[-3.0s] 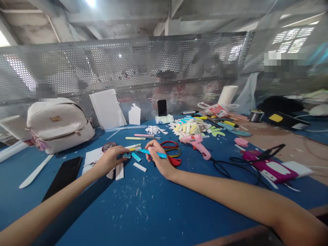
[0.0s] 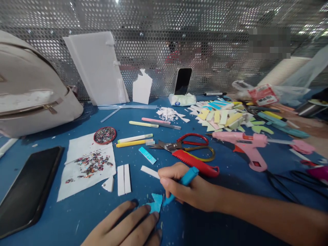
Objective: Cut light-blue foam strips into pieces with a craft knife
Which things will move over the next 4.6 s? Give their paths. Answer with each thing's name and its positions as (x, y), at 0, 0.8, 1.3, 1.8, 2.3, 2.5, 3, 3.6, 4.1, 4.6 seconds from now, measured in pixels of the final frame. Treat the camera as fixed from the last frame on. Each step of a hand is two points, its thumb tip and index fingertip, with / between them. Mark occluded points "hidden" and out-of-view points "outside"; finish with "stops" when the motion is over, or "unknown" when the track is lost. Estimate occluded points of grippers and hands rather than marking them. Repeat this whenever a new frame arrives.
blue marker pen: (181, 185) (179, 185) (179, 184) stops
right hand: (157, 180)/(174, 195) (155, 183)/(170, 196) (155, 181)/(168, 197) (155, 178)/(166, 194) (156, 177)/(165, 190) (156, 175)/(166, 189) (156, 176)/(170, 196) (156, 173)/(168, 193) stops

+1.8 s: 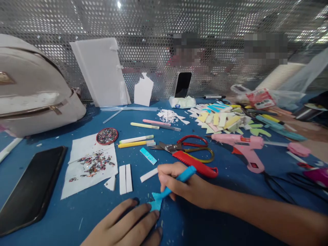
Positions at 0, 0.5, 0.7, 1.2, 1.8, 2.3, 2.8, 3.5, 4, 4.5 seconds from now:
blue marker pen: (177, 182) (175, 181) (176, 181) (179, 183) (177, 180) (177, 181) (178, 181) (180, 178) (187, 177) (192, 181)
notched light-blue foam piece: (156, 202) (156, 202) (156, 202) (156, 202) (156, 202) (154, 200) (153, 200) (156, 198) (155, 210) (137, 161)
left hand: (150, 244)/(161, 228) (150, 243)/(161, 228) outside/(160, 231) (150, 245)/(160, 230) (151, 243)/(161, 229) (149, 241)/(160, 229) (149, 245)/(160, 230) outside/(164, 225) (154, 211)/(163, 192) (138, 163)/(145, 160)
right hand: (156, 177)/(167, 193) (157, 177)/(165, 189) (157, 174)/(167, 188) (157, 175)/(170, 195) (157, 172)/(168, 192) (157, 174)/(168, 192) (157, 172)/(169, 192) (163, 166)/(169, 188) (173, 160)/(173, 181) (178, 165)/(174, 182)

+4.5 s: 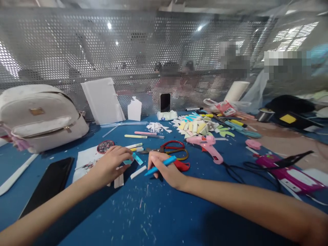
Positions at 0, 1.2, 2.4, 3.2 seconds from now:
foam strip with white and blue sides: (138, 172) (146, 191) (143, 159) (141, 160)
left hand: (129, 163)/(134, 160) (134, 179)/(140, 186) (138, 158)/(141, 152) (122, 181)/(126, 157)
right hand: (150, 155)/(151, 170) (152, 152)/(148, 158) stops

